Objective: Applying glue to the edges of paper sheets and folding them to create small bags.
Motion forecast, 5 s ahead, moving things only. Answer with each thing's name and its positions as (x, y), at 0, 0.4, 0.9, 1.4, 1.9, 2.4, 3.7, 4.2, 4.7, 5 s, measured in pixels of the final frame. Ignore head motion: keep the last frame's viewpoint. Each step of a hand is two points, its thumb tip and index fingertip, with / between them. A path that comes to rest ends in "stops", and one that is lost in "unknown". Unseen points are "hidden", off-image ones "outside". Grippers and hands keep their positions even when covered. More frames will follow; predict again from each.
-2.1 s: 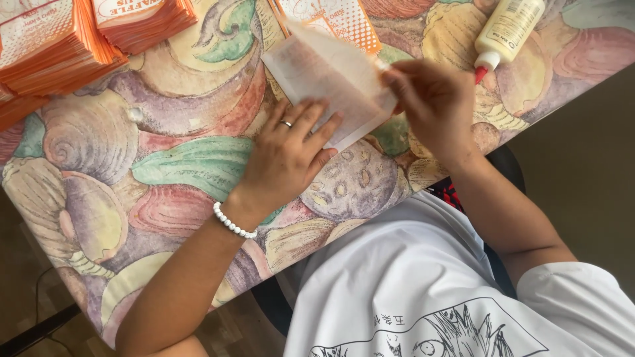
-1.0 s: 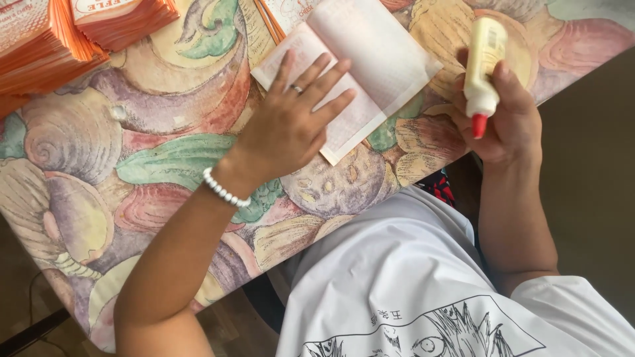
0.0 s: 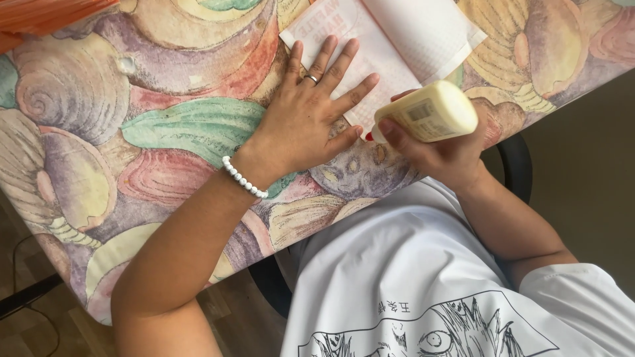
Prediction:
orange and white printed paper sheet: (385, 42) (386, 45) (386, 46) (386, 49) (386, 49) (385, 51) (389, 59) stops
glue bottle with red tip: (427, 113) (488, 75) (492, 74) (499, 66) (488, 71) (426, 116) (479, 124) (466, 122) (481, 103) (545, 67)
left hand: (366, 130)/(381, 74) (365, 131)/(380, 75) (366, 130)/(381, 75) (365, 131)/(379, 76) (364, 130)/(379, 75) (366, 129)/(377, 76) (392, 144)/(401, 113) (389, 143)/(400, 115) stops
right hand: (385, 128)/(398, 107) (445, 72)/(468, 68) (454, 65)/(486, 58) (462, 57)/(493, 53) (452, 65)/(475, 64) (400, 119)/(417, 103) (433, 133)/(454, 112) (430, 129)/(450, 112) (450, 103)/(473, 91) (512, 64)/(574, 51)

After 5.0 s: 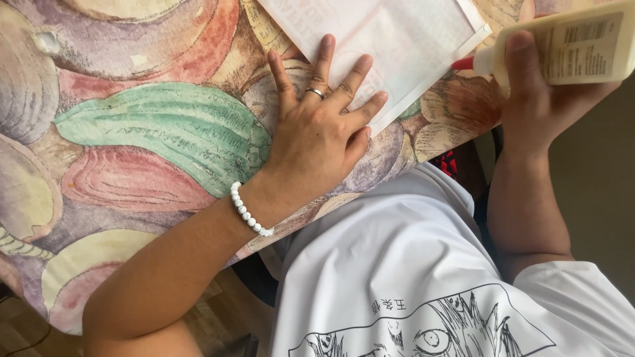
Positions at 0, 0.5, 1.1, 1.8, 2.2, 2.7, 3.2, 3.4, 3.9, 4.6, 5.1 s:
orange and white printed paper sheet: (375, 35) (374, 35) (374, 37) (388, 42) (402, 40) (393, 114) (434, 128) (425, 68) (406, 86) (398, 116) (372, 127)
glue bottle with red tip: (561, 48) (574, 37) (580, 25) outside outside stops
left hand: (370, 131)/(388, 101) (370, 131)/(388, 101) (369, 130)/(387, 101) (359, 122)/(377, 117) (358, 124)/(377, 120) (276, 21)/(320, 76) (372, 107)/(389, 121) (342, 89)/(357, 100) (335, 82)/(324, 24) (335, 93)/(334, 73) (326, 94)/(328, 80)
right hand: (518, 38)/(592, 24) (528, 24)/(630, 5) outside outside (434, 37)/outside (481, 80)/(469, 66) outside outside (428, 60)/outside (462, 49)/outside (381, 57)/(396, 57)

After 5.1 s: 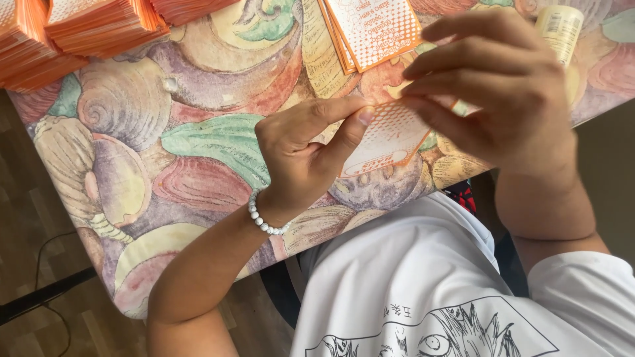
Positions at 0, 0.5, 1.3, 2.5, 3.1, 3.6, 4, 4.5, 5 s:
orange and white printed paper sheet: (392, 137) (384, 87) (417, 109) (403, 125) (401, 122) (405, 119) (447, 153) hidden hidden
orange and white printed paper sheet: (374, 25) (374, 25) (374, 25) (374, 25) (374, 25) (374, 25) (374, 25) (374, 25) (368, 12)
left hand: (362, 113)/(364, 105) (299, 78)/(311, 71) (355, 86)/(356, 87) (369, 163)/(376, 117) (355, 163)/(365, 124) (358, 166)/(374, 127) (390, 220)/(424, 190) (371, 179)/(390, 156) (355, 98)/(354, 73)
right hand: (398, 93)/(409, 93) (419, 123)/(444, 60) (467, 78)/(531, 21) (376, 117)/(373, 104) (454, 76)/(440, 86) (481, 68)/(462, 69) (455, 188)/(508, 148) (528, 22)/outside (411, 37)/(422, 15)

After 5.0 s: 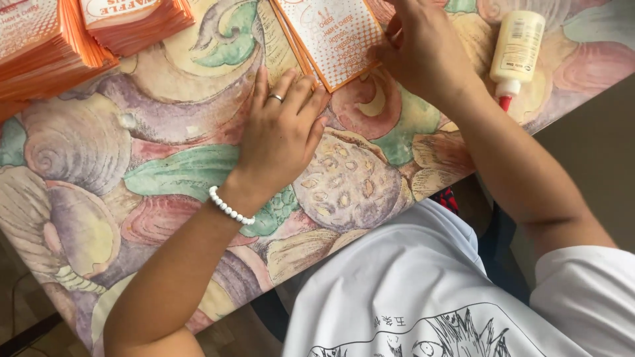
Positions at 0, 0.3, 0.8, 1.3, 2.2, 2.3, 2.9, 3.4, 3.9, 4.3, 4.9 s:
orange and white printed paper sheet: (332, 33) (344, 39) (324, 96) (354, 101) (355, 112) (353, 114) (345, 119) (344, 124) (346, 125) stops
glue bottle with red tip: (517, 54) (517, 54) (517, 54) (517, 54) (476, 153) (437, 174) (424, 167) (438, 152) (425, 163) (408, 171) (440, 151)
left hand: (328, 117)/(324, 91) (321, 117)/(323, 89) (314, 109)/(329, 96) (318, 134)/(318, 147) (344, 174)/(359, 142) (345, 173)/(359, 145) (350, 180)/(353, 130) stops
right hand: (381, 48)/(390, 25) (400, 36)/(399, 26) (349, 151)/(345, 146) (405, 111)/(406, 83) (437, 159)/(523, 143) (396, 173)/(419, 155) (388, 167)/(400, 158) (404, 140)/(420, 140) (395, 154)/(413, 148) (380, 172)/(403, 151) (411, 141)/(439, 138)

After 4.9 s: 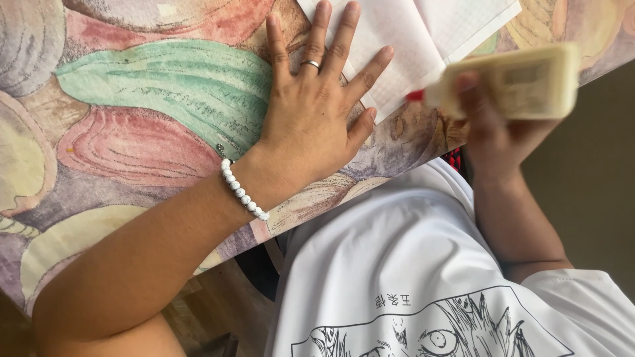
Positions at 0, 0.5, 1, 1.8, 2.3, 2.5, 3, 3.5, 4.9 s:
orange and white printed paper sheet: (417, 25) (417, 23) (419, 27) (425, 16) (453, 16) (463, 11) (468, 17) (468, 19) (459, 19)
glue bottle with red tip: (504, 84) (558, 51) (479, 99) (580, 40) outside outside (563, 68) (524, 89) (605, 53)
left hand: (377, 111)/(396, 48) (377, 110)/(396, 47) (379, 109)/(396, 47) (378, 88)/(397, 49) (443, 52)/(470, 38) (436, 85)/(457, 54) (435, 81)/(461, 36) (420, 84)/(443, 38) (417, 87)/(445, 39)
right hand: (466, 71)/(499, 70) (539, 25)/(565, 29) (441, 94)/(461, 82) (535, 28)/(625, 17) outside/(611, 32) (626, 48)/(622, 41) (490, 71)/(518, 55) (450, 94)/(479, 81) (561, 34)/(588, 43)

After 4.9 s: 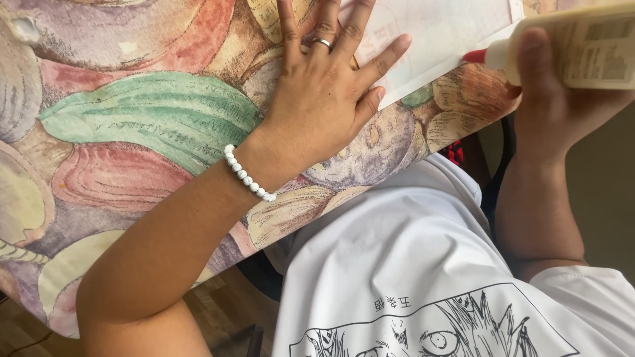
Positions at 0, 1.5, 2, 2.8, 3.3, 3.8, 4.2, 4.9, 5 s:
orange and white printed paper sheet: (422, 18) (430, 16) (423, 15) (414, 17) (416, 44) (436, 165) (469, 29) (457, 73) (451, 85)
glue bottle with red tip: (570, 50) (610, 35) (616, 13) outside stops
left hand: (386, 92)/(410, 40) (386, 90)/(411, 39) (386, 95)/(412, 39) (382, 99)/(393, 92) outside/(299, 40) (411, 113)/(413, 131) (379, 47)/(390, 30) (413, 43)/(416, 21) (407, 52)/(416, 33)
right hand: (535, 23)/(568, 29) (577, 11)/(602, 10) outside/(616, 22) outside (480, 25)/(532, 7) (527, 111)/(460, 102) outside (474, 34)/outside (469, 36)/outside

